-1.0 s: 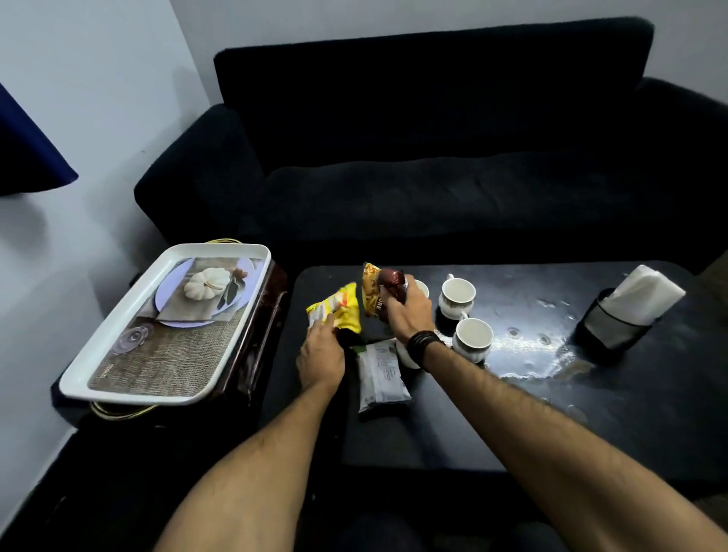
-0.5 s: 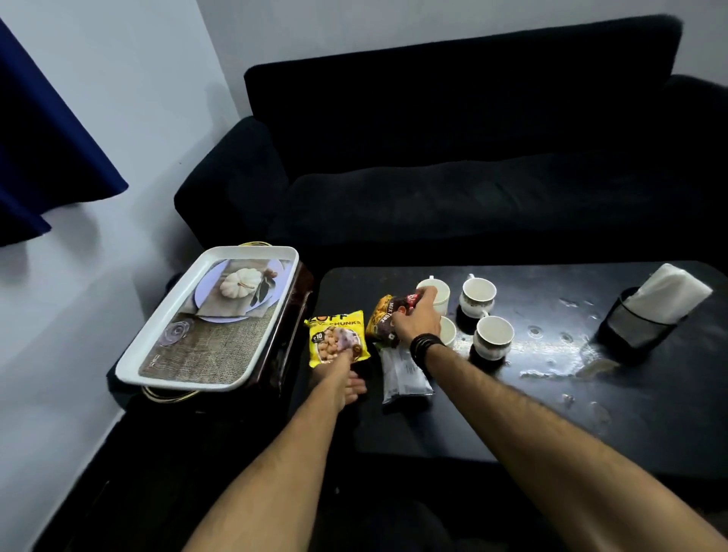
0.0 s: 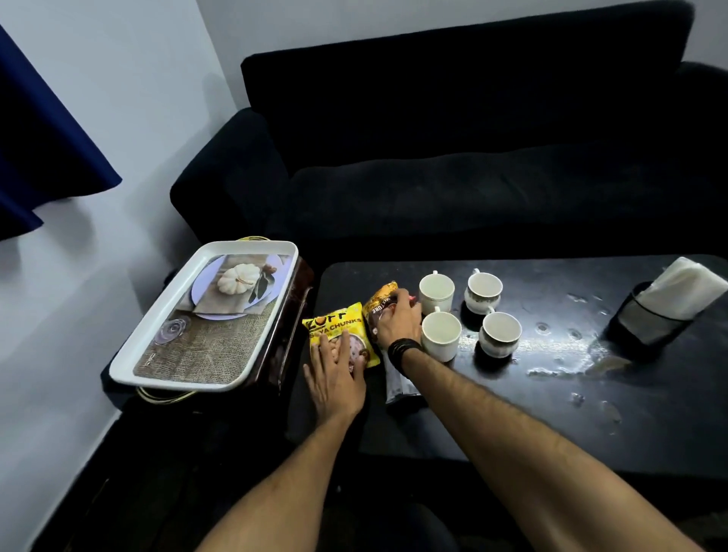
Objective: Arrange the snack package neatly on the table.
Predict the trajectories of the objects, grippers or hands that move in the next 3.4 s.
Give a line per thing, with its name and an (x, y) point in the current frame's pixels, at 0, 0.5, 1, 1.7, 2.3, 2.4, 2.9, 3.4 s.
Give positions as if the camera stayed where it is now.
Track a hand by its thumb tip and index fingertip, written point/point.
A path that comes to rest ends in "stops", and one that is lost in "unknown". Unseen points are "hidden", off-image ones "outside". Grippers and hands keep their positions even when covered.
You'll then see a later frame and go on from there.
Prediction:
yellow soya chunks packet: (339, 336) (335, 327) (340, 308) stops
green snack packet with silver back: (399, 378) (399, 378) (399, 378) (399, 378) (399, 378) (389, 370) (359, 364) (369, 366)
left hand: (360, 356)/(343, 328) (354, 349)/(340, 320) (352, 328)/(343, 301) (353, 319)/(345, 292) (341, 372)/(323, 350) (337, 377)/(322, 353) (341, 367)/(333, 347) (348, 369)/(343, 348)
right hand: (389, 312)/(392, 294) (361, 341)/(366, 316) (364, 318)/(373, 286) (374, 318)/(379, 289) (362, 389)/(381, 350) (355, 395)/(372, 350) (384, 366)/(386, 348) (367, 383)/(370, 347)

